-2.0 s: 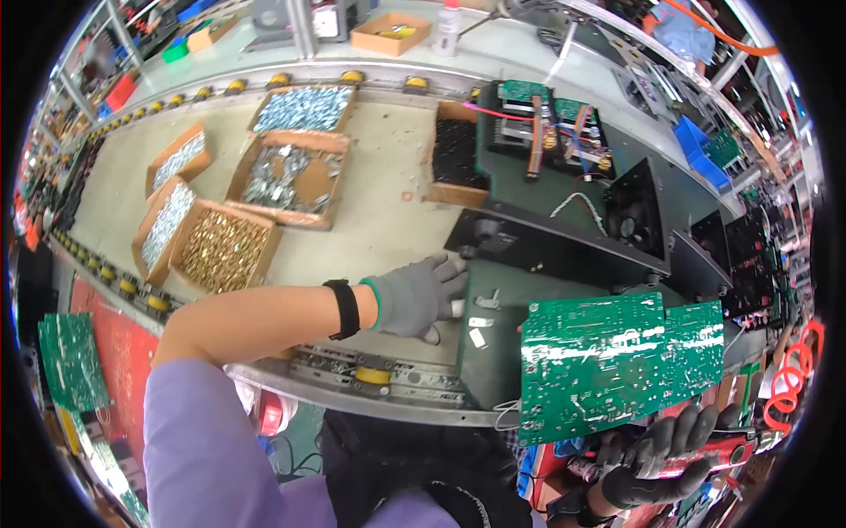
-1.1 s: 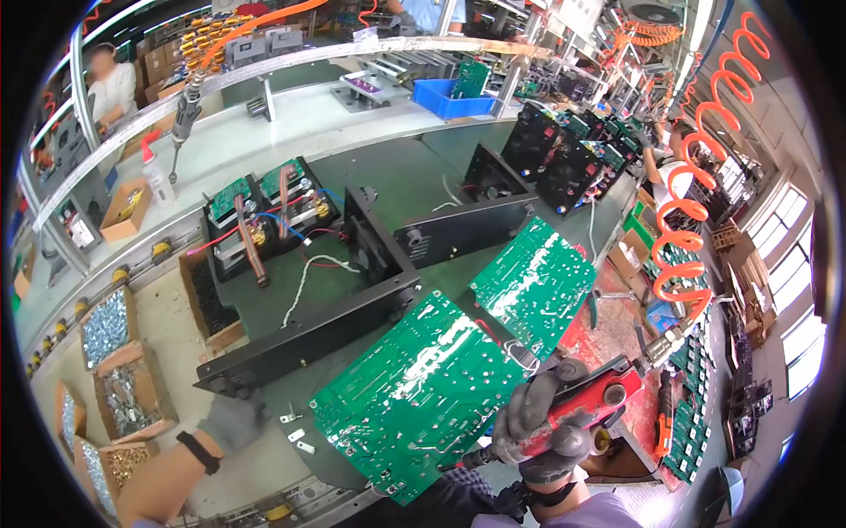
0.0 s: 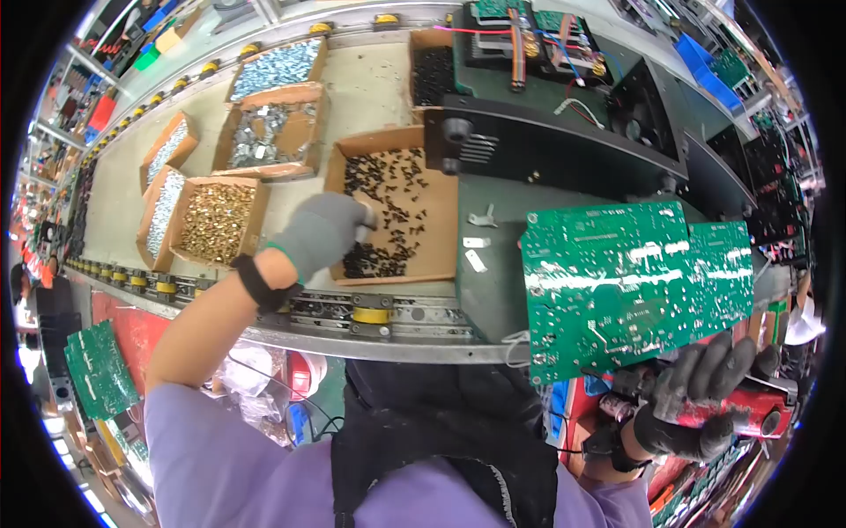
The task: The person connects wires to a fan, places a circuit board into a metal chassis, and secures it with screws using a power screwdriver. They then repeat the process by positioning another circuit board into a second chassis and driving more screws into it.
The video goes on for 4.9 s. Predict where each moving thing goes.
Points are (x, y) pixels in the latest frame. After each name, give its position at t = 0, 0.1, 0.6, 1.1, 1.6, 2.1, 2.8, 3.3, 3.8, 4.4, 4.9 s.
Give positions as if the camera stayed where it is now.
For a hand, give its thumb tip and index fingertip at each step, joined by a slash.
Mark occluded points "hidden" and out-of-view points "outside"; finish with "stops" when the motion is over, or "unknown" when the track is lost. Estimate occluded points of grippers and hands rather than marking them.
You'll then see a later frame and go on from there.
red power screwdriver: (716, 404) (701, 406) (665, 377) (684, 422) (669, 459) (652, 452) (680, 473) (636, 480) (583, 496) (578, 488) (575, 490)
large green circuit board: (608, 288) (608, 288) (608, 288) (608, 288) (608, 288) (608, 288) (608, 288) (608, 288) (606, 273) stops
left hand: (362, 230)/(367, 223) (359, 225)/(362, 217) (501, 326)/(506, 312) (470, 288)/(489, 276) (496, 349)/(507, 292) (495, 347)/(529, 312) (476, 279)/(466, 263) (521, 400)/(525, 335) (526, 394)/(520, 332) (531, 396)/(522, 334) (537, 395)/(523, 330)
right hand: (720, 427)/(751, 340) (701, 435)/(745, 342) (665, 394)/(687, 309) (691, 448)/(737, 355) (681, 499)/(690, 412) (648, 464)/(650, 384) (688, 503)/(723, 409) (611, 491)/(703, 392) (536, 485)/(628, 428) (537, 474)/(623, 422) (534, 479)/(613, 430)

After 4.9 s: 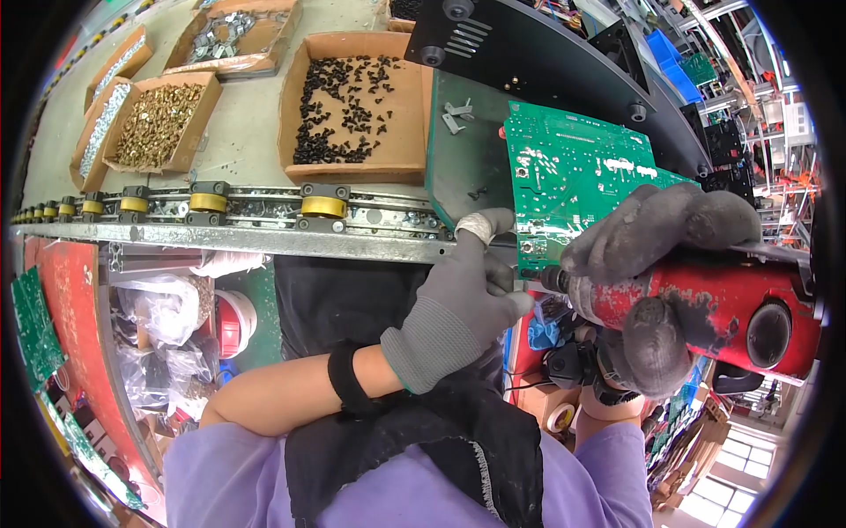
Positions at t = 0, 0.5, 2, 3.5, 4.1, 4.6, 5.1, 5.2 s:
red power screwdriver: (694, 300) (691, 299) (696, 287) (703, 335) (686, 351) (728, 339) (748, 341) (745, 333)
left hand: (527, 298)/(505, 225) (529, 300)/(507, 229) (530, 298)/(509, 223) (529, 226)/(496, 164) (526, 236)/(501, 153) (468, 155)/(468, 136) (508, 155)/(502, 143) (528, 169)/(516, 176)
right hand: (625, 320)/(711, 193) (614, 317)/(707, 189) (624, 311)/(710, 158) (654, 397)/(728, 272) (637, 396)/(714, 265) (717, 380)/(770, 274) (752, 361)/(781, 281) (756, 348)/(777, 272)

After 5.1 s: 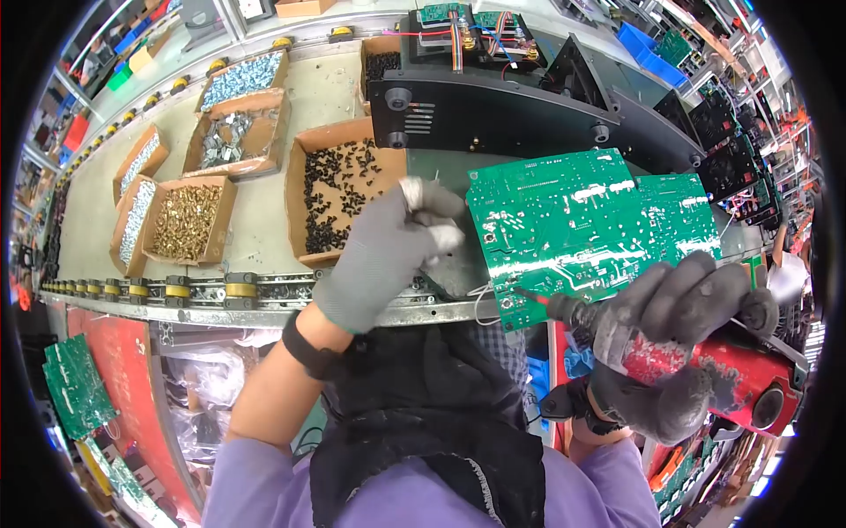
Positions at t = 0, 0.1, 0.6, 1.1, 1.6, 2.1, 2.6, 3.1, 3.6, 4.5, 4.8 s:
red power screwdriver: (694, 363) (686, 357) (667, 353) (720, 349) (777, 288) (764, 255) (758, 245) (754, 236) stops
large green circuit board: (558, 231) (558, 231) (558, 231) (558, 231) (558, 231) (558, 231) (560, 232) (572, 232) (578, 233) (587, 233) (594, 233)
small metal bracket: (426, 198) (426, 198) (426, 198) (484, 246) (572, 327) (619, 352) (643, 291) (655, 275) stops
left hand: (455, 228)/(452, 216) (469, 238)/(469, 242) (472, 228)/(491, 260) (434, 217)/(423, 198) (568, 336)/(566, 310) (617, 370)/(617, 341) (647, 306)/(649, 298) (658, 282)/(661, 283) stops
right hand: (695, 387)/(742, 283) (695, 374)/(733, 275) (698, 357)/(705, 273) (746, 374)/(735, 305) (776, 279)/(792, 233) (759, 249)/(763, 196) (743, 242)/(749, 190) (731, 228)/(740, 185) (741, 231)/(736, 190) (735, 233)/(738, 184) (736, 237)/(737, 194)

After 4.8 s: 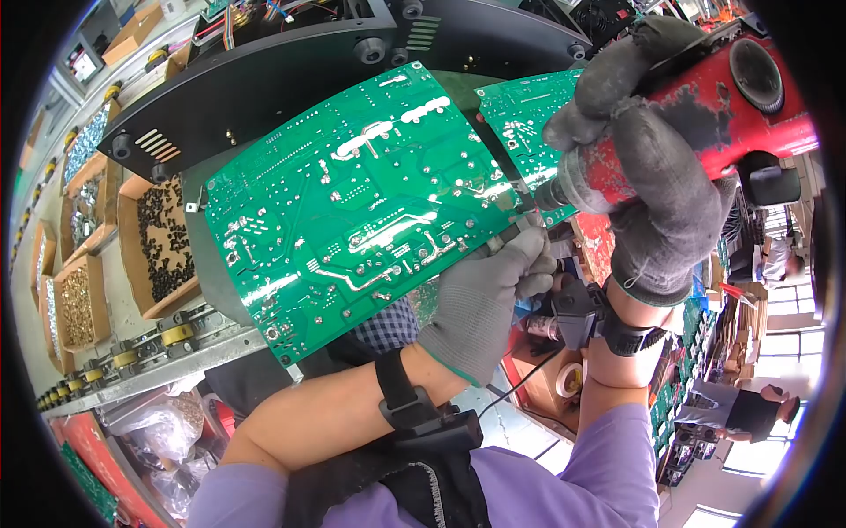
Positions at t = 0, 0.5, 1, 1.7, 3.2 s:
red power screwdriver: (687, 125) (684, 123) (682, 120) (706, 148) hidden
left hand: (532, 231)/(543, 230) (533, 229)/(544, 228) (534, 226)/(544, 228) (524, 375)/(537, 342) (162, 271)/(150, 211)
right hand: (644, 143)/(624, 46) (628, 128)/(613, 43) (620, 110)/(612, 44) (657, 155)/(660, 36) (679, 510)/(802, 225)

